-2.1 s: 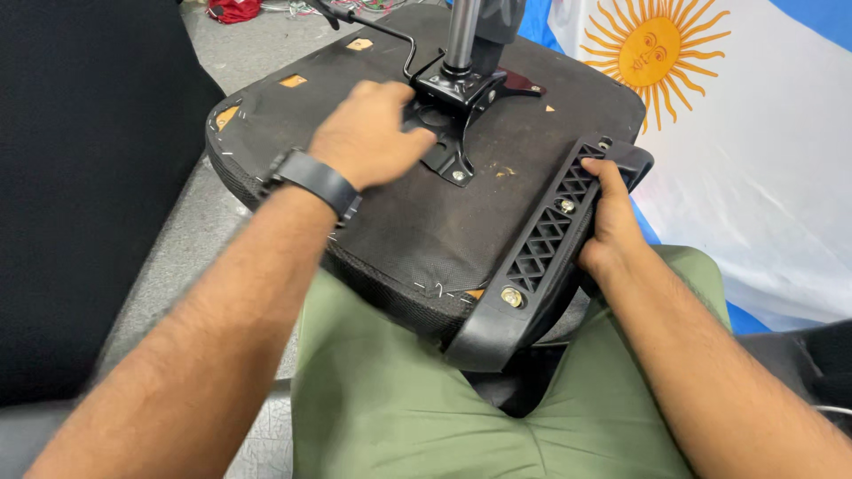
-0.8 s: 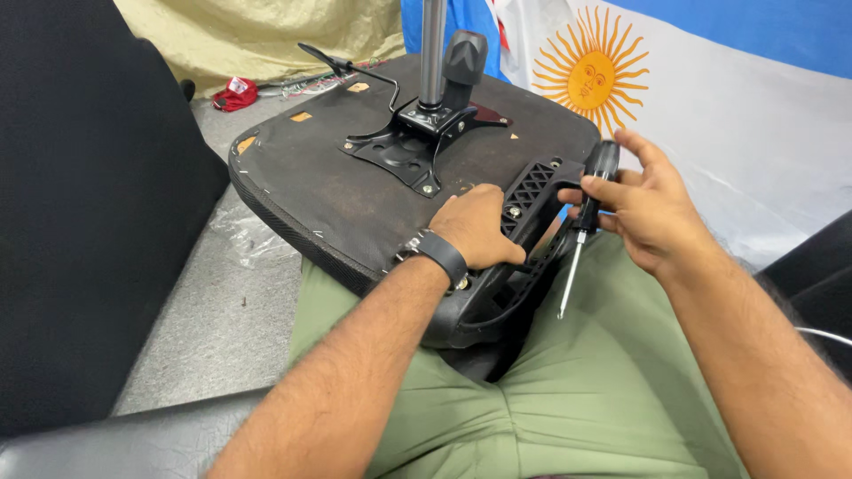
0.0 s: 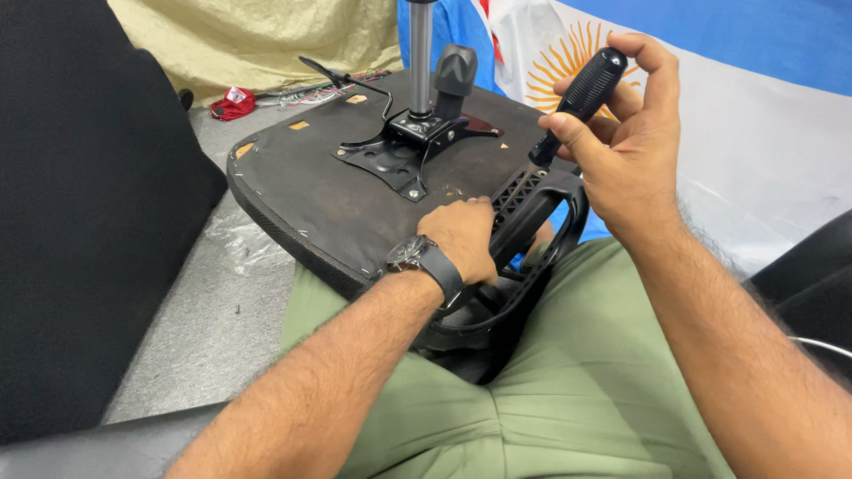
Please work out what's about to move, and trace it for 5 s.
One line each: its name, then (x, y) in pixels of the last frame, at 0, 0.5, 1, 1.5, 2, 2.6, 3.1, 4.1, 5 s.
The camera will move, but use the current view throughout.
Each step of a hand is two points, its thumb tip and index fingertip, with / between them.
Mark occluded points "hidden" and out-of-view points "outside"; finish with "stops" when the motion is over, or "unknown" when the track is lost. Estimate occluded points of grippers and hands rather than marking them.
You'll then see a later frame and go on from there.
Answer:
black office chair seat with gas lift: (403, 180) (403, 180) (403, 180) (403, 180) (403, 180) (403, 180) (403, 180) (421, 186) (414, 180)
black plastic loop armrest: (519, 242) (516, 239) (522, 237) (521, 232) (521, 235) (522, 238) (519, 240) (492, 250) (494, 242)
black-handled screwdriver: (551, 141) (539, 123) (523, 118) (528, 118) (528, 127) (529, 128) (528, 131) (528, 267) (516, 273)
left hand: (489, 281)/(478, 217) (481, 272)/(476, 223) (486, 275)/(487, 211) (473, 287)/(486, 202) (472, 278)/(488, 210) (474, 276)/(495, 214) (474, 282)/(495, 211) (449, 293)/(478, 214) (476, 259)/(470, 203)
right hand: (553, 126)/(615, 52) (540, 100)/(590, 19) (524, 102)/(550, 14) (532, 92)/(557, 11) (519, 80)/(561, 32) (512, 87)/(556, 37) (514, 89)/(564, 43) (514, 202)/(525, 219) (510, 204)/(516, 229)

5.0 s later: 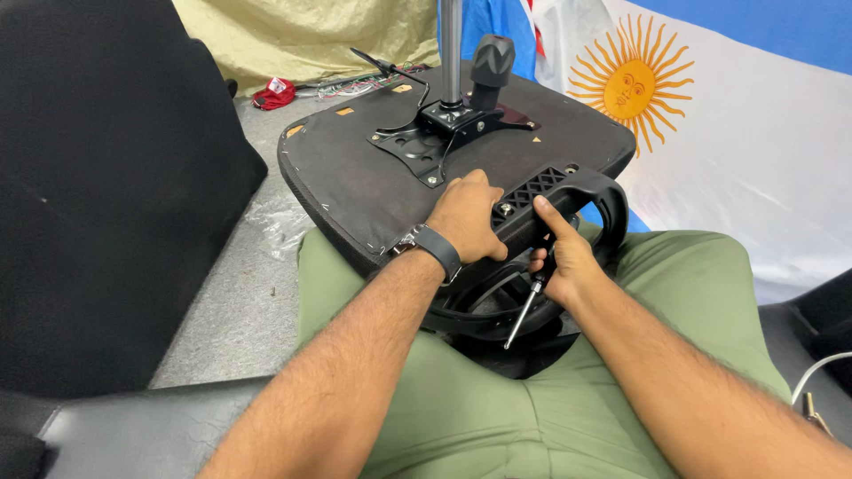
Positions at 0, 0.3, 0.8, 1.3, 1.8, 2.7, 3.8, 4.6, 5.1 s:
black-handled screwdriver: (543, 273) (533, 275) (532, 280) (530, 283) (581, 254) (553, 125) (532, 117) stops
left hand: (503, 256)/(499, 198) (504, 257)/(496, 204) (516, 212)/(496, 209) (515, 213)/(502, 211) (518, 260)/(494, 200) (464, 270)/(489, 198) (463, 265)/(491, 206) (458, 270)/(492, 207) (458, 270)/(493, 207)
right hand: (542, 200)/(546, 226) (535, 203)/(530, 219) (534, 208)/(526, 223) (532, 210)/(527, 224) (588, 188)/(593, 192) (551, 84)/(600, 28) (528, 89)/(553, 16) (545, 72)/(570, 32) (531, 73)/(566, 37)

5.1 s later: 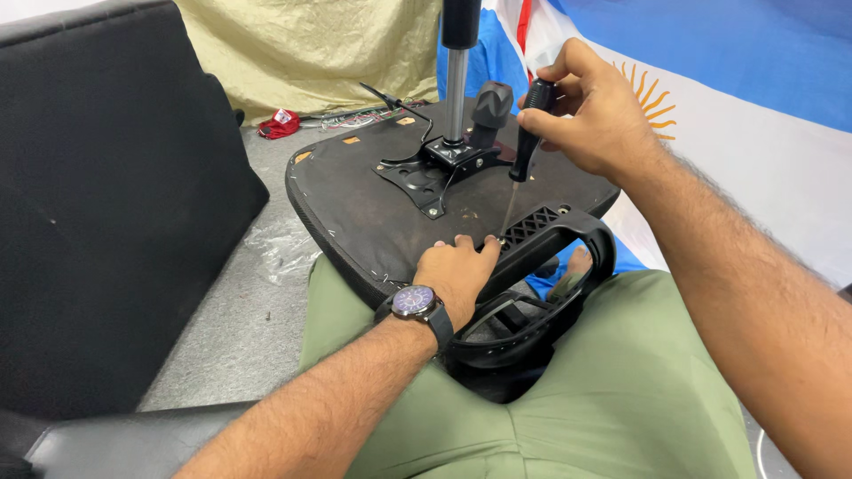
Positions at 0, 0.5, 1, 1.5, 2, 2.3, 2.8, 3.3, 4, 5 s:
right hand: (519, 118)/(549, 89) (531, 116)/(561, 85) (517, 124)/(550, 89) (518, 125)/(551, 93) (524, 128)/(567, 103) (543, 119)/(569, 98) (530, 114)/(566, 94) (529, 117)/(573, 99) (524, 118)/(568, 102) (542, 119)/(570, 100)

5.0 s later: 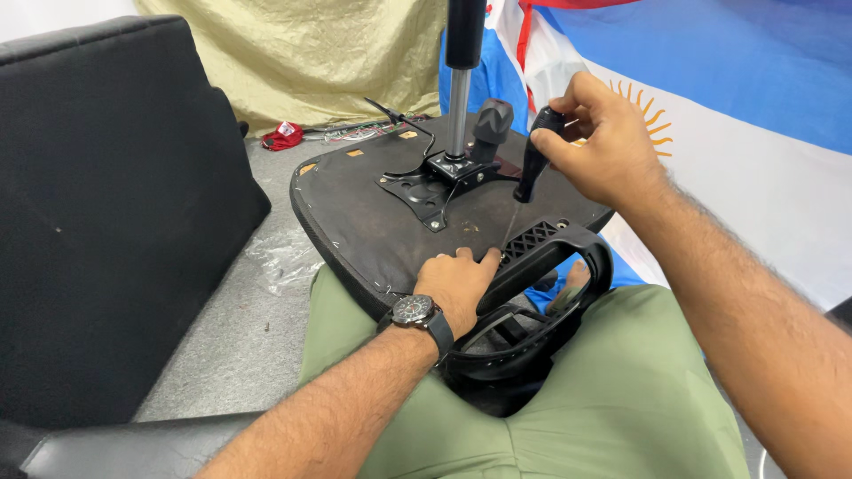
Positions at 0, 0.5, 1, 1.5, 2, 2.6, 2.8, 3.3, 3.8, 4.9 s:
black-handled screwdriver: (527, 182) (524, 184) (524, 189) (594, 233) (559, 307) (546, 309) (543, 309) (533, 308) (565, 268) (561, 301)
left hand: (464, 307)/(492, 251) (464, 303)/(491, 256) (462, 306)/(491, 255) (473, 318)/(488, 252) (496, 302)/(474, 264) (503, 287)/(476, 264) (504, 283)/(478, 260) (502, 277)/(494, 249) (502, 277)/(500, 248) (480, 314)/(494, 238)
right hand: (540, 139)/(566, 120) (522, 135)/(560, 123) (514, 146)/(560, 130) (593, 200)/(630, 157) (539, 251)/(550, 265) (538, 246)/(539, 271) (536, 243)/(538, 270) (535, 243)/(552, 252) (581, 220)/(579, 224) (553, 227)/(554, 253)

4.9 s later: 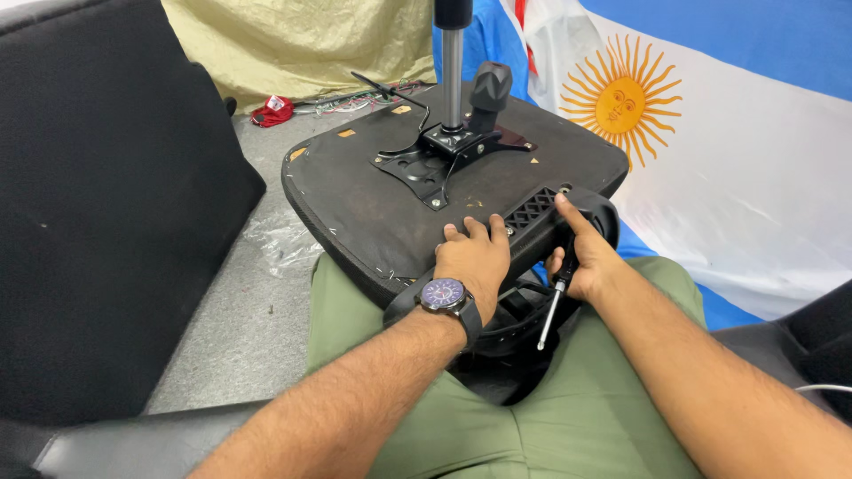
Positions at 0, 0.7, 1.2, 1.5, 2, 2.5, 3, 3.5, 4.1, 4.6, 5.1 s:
black plastic loop armrest: (519, 255) (506, 266) (512, 268) (519, 255) (518, 253) (521, 259) (512, 251) stops
black-handled screwdriver: (563, 277) (539, 292) (544, 290) (552, 282) (553, 280) (552, 281) (564, 188) (546, 147) (531, 143) (532, 148) (541, 146)
left hand: (478, 294)/(491, 213) (449, 289)/(484, 223) (477, 283)/(497, 220) (479, 277)/(486, 220) (477, 278)/(485, 218) (486, 284)/(484, 212) (466, 270)/(471, 217) (466, 276)/(483, 205) (462, 276)/(488, 206) (463, 277)/(492, 207) (467, 276)/(485, 210)
right hand: (554, 199)/(556, 226) (540, 218)/(549, 238) (548, 217)/(550, 241) (551, 203)/(560, 226) (549, 200)/(558, 233) (542, 212)/(552, 229) (569, 162)/(604, 100) (540, 126)/(594, 46) (519, 129)/(561, 52) (521, 132)/(567, 58) (544, 109)/(580, 62)

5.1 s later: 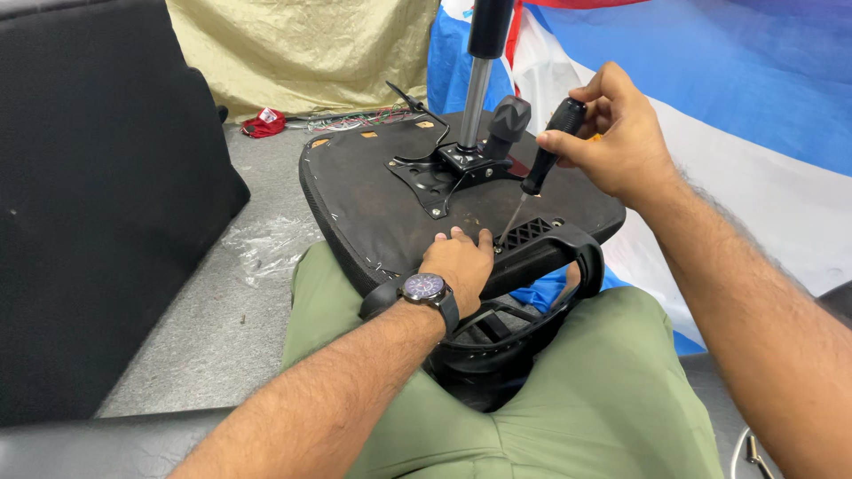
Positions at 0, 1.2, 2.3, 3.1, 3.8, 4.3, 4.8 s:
black plastic loop armrest: (506, 274) (505, 272) (504, 276) (507, 278) (506, 269) (523, 258) (574, 262)
black-handled screwdriver: (539, 172) (525, 172) (528, 171) (539, 177) (566, 274) (524, 295) (597, 277)
left hand: (461, 290)/(481, 228) (462, 290)/(484, 228) (462, 293)/(482, 231) (467, 293)/(470, 248) (471, 279)/(472, 252) (507, 259)/(494, 241) (373, 213)/(356, 193)
right hand: (544, 139)/(577, 102) (532, 129)/(559, 113) (526, 124)/(565, 116) (523, 142)/(561, 130) (538, 224)/(560, 246) (526, 234)/(529, 256) (579, 226)/(585, 243)

